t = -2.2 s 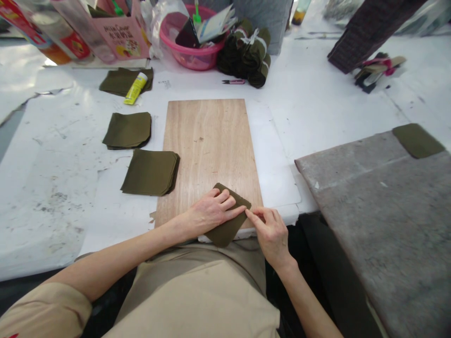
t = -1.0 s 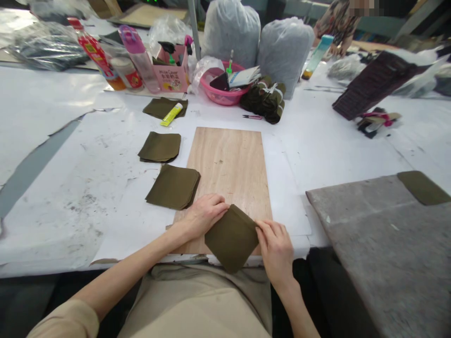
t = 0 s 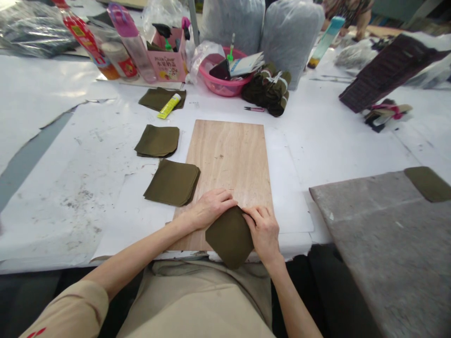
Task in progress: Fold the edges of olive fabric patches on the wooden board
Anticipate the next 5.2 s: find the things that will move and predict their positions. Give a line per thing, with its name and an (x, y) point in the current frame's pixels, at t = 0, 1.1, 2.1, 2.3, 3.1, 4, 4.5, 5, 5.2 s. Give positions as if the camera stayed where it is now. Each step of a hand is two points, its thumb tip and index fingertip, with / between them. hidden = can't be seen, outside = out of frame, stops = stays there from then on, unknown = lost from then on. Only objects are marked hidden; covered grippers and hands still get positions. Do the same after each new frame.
olive fabric patch: (230, 237) (231, 237) (230, 236) (230, 237) (232, 239) (236, 240) (239, 240) stops
left hand: (232, 207)/(236, 206) (231, 209)/(233, 208) (230, 207)/(235, 204) (230, 209)/(234, 206) (229, 214)/(239, 206) (232, 218)/(241, 212) (238, 222)/(249, 215) (238, 224)/(251, 217) (242, 225)/(253, 219)
right hand: (246, 215)/(243, 211) (248, 218)/(240, 209) (248, 219)/(239, 207) (248, 219)/(239, 207) (248, 218)/(239, 207) (253, 223)/(247, 214) (260, 228)/(255, 220) stops

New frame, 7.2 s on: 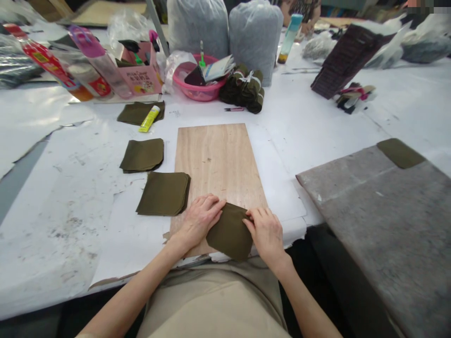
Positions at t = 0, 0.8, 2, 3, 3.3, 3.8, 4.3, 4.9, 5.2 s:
olive fabric patch: (230, 232) (229, 237) (235, 227) (272, 245) (235, 239) (230, 232) (231, 233) (229, 231) (227, 227)
olive fabric patch: hidden (233, 211) hidden (232, 230) (226, 211) hidden hidden hidden hidden
left hand: (221, 212)/(225, 204) (222, 217)/(230, 207) (224, 210)/(221, 213) (219, 212)/(219, 211) (216, 211)/(218, 211) (215, 204)/(219, 207) (221, 210)/(221, 210) (229, 211)/(226, 207) (229, 213)/(226, 207)
right hand: (247, 219)/(247, 218) (242, 221)/(240, 224) (242, 206)/(241, 210) (288, 245)/(288, 247) (241, 214)/(241, 219) (238, 209)/(239, 214) (238, 208)/(240, 207) (235, 209)/(239, 211) (237, 208)/(236, 205)

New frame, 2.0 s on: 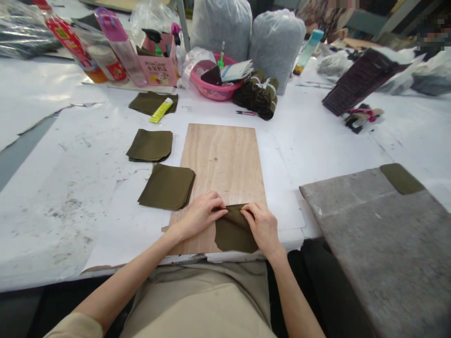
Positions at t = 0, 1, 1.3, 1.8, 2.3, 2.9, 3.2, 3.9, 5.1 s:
olive fabric patch: (235, 230) (275, 254) (235, 242) (230, 234) (230, 235) (227, 233) (226, 229) (170, 194) (173, 192)
olive fabric patch: hidden (231, 232) (227, 212) hidden hidden hidden hidden hidden hidden
stack of olive fabric patches: (168, 187) (168, 187) (168, 187) (168, 187) (168, 187) (168, 187) (168, 187) (168, 187) (158, 188)
left hand: (226, 211)/(223, 213) (221, 212)/(220, 211) (218, 211)/(220, 211) (218, 204)/(221, 207) (223, 211)/(222, 211) (230, 213)/(228, 209) (230, 214)/(228, 208) (155, 187)/(161, 182) (150, 189)/(138, 182)
right hand: (245, 210)/(243, 214) (292, 256)/(291, 258) (243, 218)/(243, 222) (240, 212)/(240, 217) (240, 211)/(241, 210) (236, 212)/(240, 214) (238, 211)/(237, 207) (165, 172)/(160, 175) (162, 187)/(153, 181)

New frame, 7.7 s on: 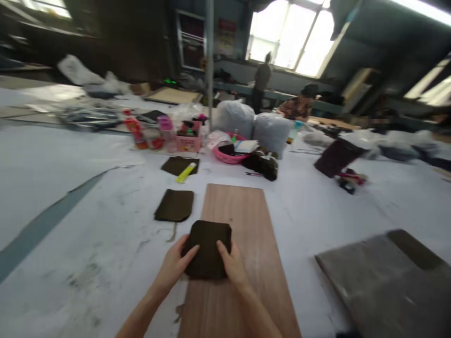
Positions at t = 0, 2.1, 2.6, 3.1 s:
right hand: (219, 241)/(217, 233) (333, 323)/(339, 301) outside outside/(378, 327)

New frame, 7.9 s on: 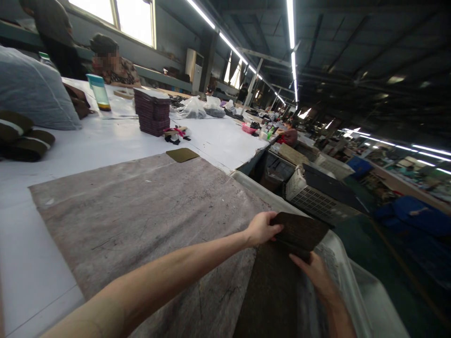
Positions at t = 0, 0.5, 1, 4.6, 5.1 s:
long olive fabric strips: (278, 274) (279, 279) (278, 275) (287, 283) (296, 284)
left hand: (282, 228)/(286, 225) (297, 241)/(291, 232) (287, 222)/(281, 221) (287, 271)/(288, 269) (290, 277)/(296, 271)
right hand: (293, 253)/(291, 245) (294, 252)/(292, 244) (289, 268)/(287, 250) unknown

